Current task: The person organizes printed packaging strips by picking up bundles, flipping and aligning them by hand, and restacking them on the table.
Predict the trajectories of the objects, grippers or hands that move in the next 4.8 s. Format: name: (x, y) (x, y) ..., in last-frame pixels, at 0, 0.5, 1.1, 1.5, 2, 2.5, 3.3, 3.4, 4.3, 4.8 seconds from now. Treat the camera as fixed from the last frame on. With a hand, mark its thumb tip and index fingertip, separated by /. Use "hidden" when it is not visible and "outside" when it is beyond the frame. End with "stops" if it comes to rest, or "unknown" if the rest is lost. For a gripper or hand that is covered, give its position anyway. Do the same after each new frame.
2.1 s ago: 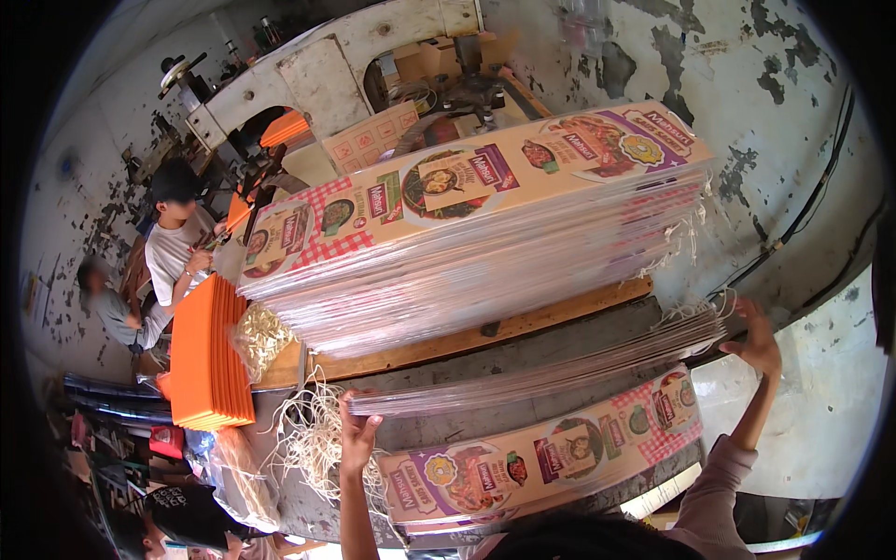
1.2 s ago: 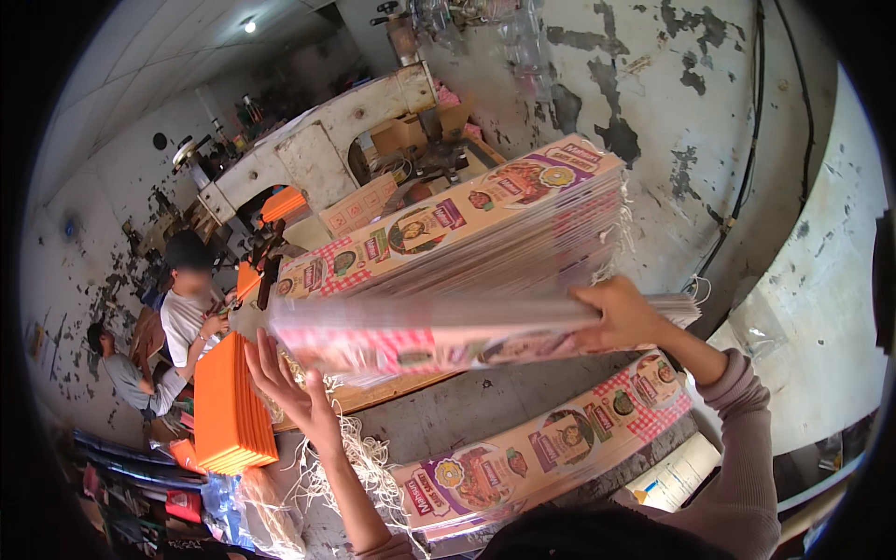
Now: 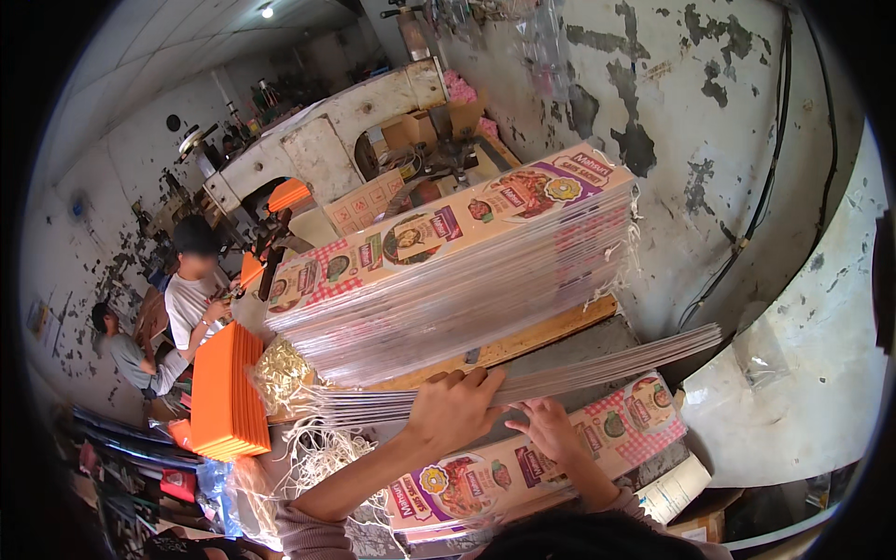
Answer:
bundle of printed packaging strips: (525, 388) (513, 381) (504, 391) (497, 391) (509, 399) (502, 394) (420, 209) (419, 213) (392, 200) (414, 214)
left hand: (498, 407)/(491, 381) (477, 410)/(461, 392) (485, 411)/(467, 392) (403, 460)/(367, 455) (393, 449)/(377, 426) (372, 467)/(360, 452) (246, 277)/(259, 277) (252, 282)/(263, 284) (217, 275)/(229, 277) (245, 277)/(256, 282)
right hand: (538, 398)/(516, 393) (568, 415)/(556, 408) (642, 338)/(644, 317) (646, 334)/(647, 314) (652, 343)/(650, 320) (666, 333)/(666, 306) (598, 137)/(595, 139) (592, 143)/(595, 149) (568, 121)/(574, 129) (595, 139)/(595, 145)

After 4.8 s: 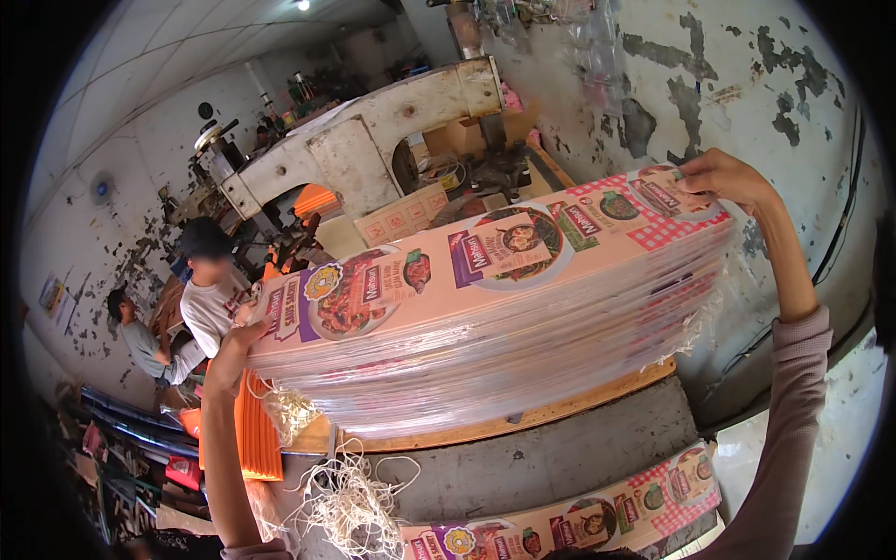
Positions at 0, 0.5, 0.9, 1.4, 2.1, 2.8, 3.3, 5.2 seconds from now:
bundle of printed packaging strips: (473, 266) (477, 267) (494, 261) (491, 268) (486, 263) (487, 262) (484, 254) (480, 277)
left hand: (261, 319)/(275, 320) (260, 318)/(274, 318) (270, 317)/(283, 308) (261, 338)/(276, 320) (259, 330)/(272, 314) (248, 330)/(264, 318) (228, 262)/(250, 269) (250, 305)/(278, 301)
right hand: (687, 184)/(683, 189) (687, 161)/(687, 183) (705, 158)/(689, 190) (698, 198)/(689, 204) (700, 192)/(689, 206) (705, 196)/(695, 205) (706, 196)/(693, 186) (735, 170)/(690, 195)

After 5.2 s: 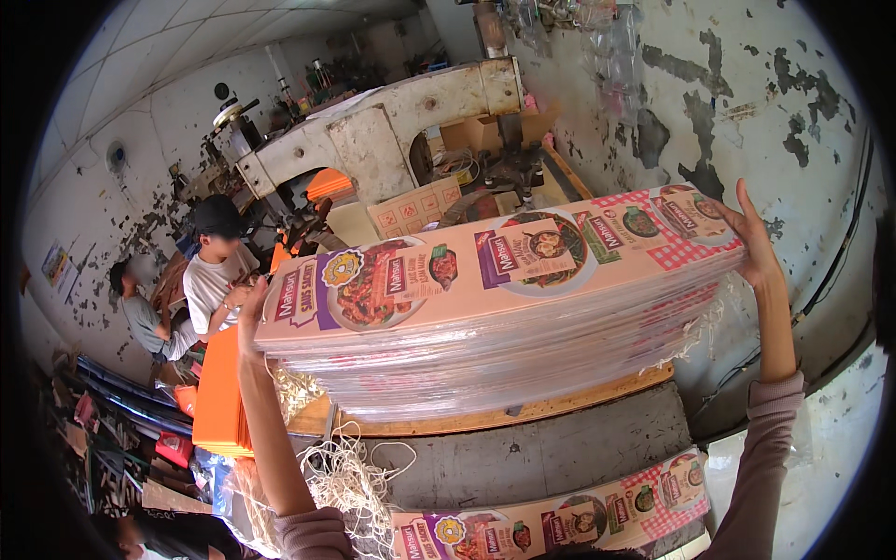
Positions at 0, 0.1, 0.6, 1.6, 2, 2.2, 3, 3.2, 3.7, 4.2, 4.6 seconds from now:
left hand: (257, 279)/(285, 277) (254, 271)/(286, 272) (254, 255)/(293, 263) (254, 248)/(293, 254) (232, 258)/(273, 256) (224, 273)/(264, 269) (528, 514)/(511, 486) stops
right hand: (743, 182)/(698, 203) (743, 182)/(700, 204) (746, 182)/(700, 198) (756, 183)/(712, 199) (767, 184)/(721, 196) (773, 193)/(728, 204) (587, 485)/(600, 462) (573, 495)/(590, 472) stops

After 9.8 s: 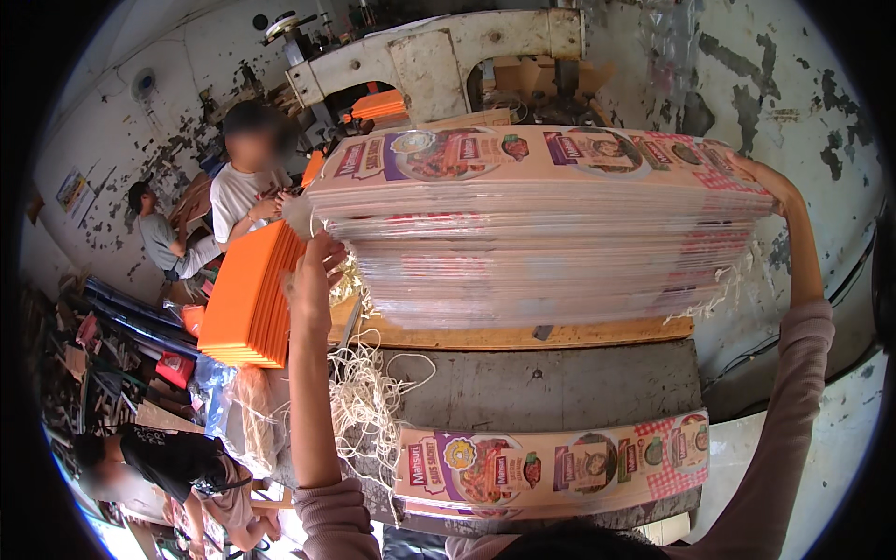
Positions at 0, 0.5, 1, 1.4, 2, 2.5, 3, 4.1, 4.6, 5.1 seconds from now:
bundle of printed packaging strips: (546, 158) (542, 158) (547, 147) (545, 146) (543, 154) (543, 151) (541, 198) (546, 214) (547, 244) (555, 332)
left hand: (318, 231)/(337, 240) (307, 206)/(333, 218) (276, 172)/(328, 199) (274, 164)/(326, 190) (295, 181)/(344, 209) (276, 171)/(333, 182) (261, 258)/(316, 247) (287, 292)/(313, 265) (303, 339)/(309, 290) (305, 401)/(307, 345)
right hand: (732, 151)/(723, 167) (729, 152)/(721, 170) (733, 156)/(725, 175) (734, 154)/(722, 170) (729, 155)/(721, 173) (730, 156)/(721, 168) (725, 162)/(716, 176) (731, 230)/(692, 238) (724, 248)/(707, 239) (727, 350)/(721, 328)

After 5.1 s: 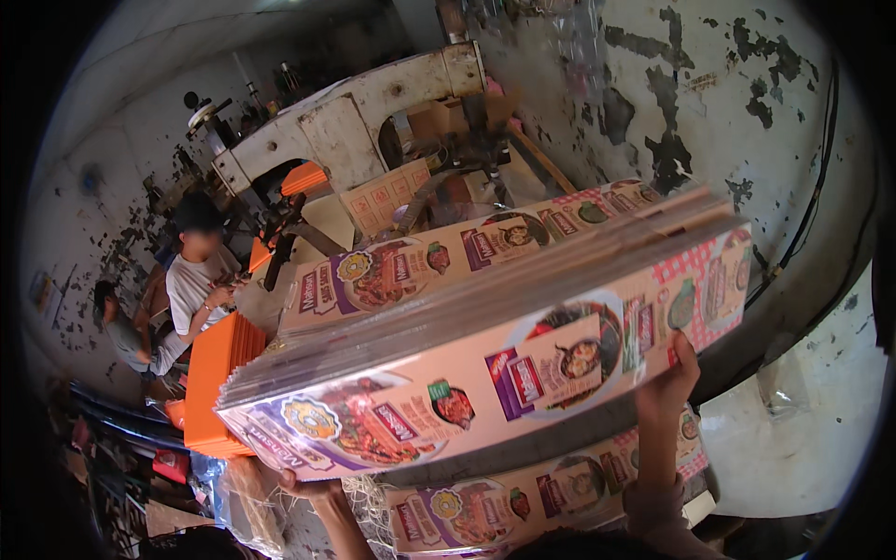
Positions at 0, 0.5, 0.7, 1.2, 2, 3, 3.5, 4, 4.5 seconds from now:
bundle of printed packaging strips: (504, 371) (529, 424) (530, 421) (528, 412) stops
tall stack of printed packaging strips: (462, 259) (462, 259) (462, 259) (462, 259) (490, 300) (490, 299) (492, 310) (490, 307) (476, 312)
left hand: (286, 481)/(276, 429) (350, 483)/(361, 457) (366, 472)/(378, 458) (364, 460)/(379, 445) (306, 361)/(323, 358) (300, 344)/(321, 339) (300, 352)/(324, 346) (289, 354)/(315, 347) (252, 324)/(279, 329)
right hand: (684, 344)/(672, 324) (658, 401)/(642, 388) (641, 395)/(626, 387) (653, 400)/(640, 394) (685, 328)/(691, 328) (681, 322)/(691, 320) (681, 332)/(690, 325) (682, 308)/(692, 306) (716, 193)/(692, 214)

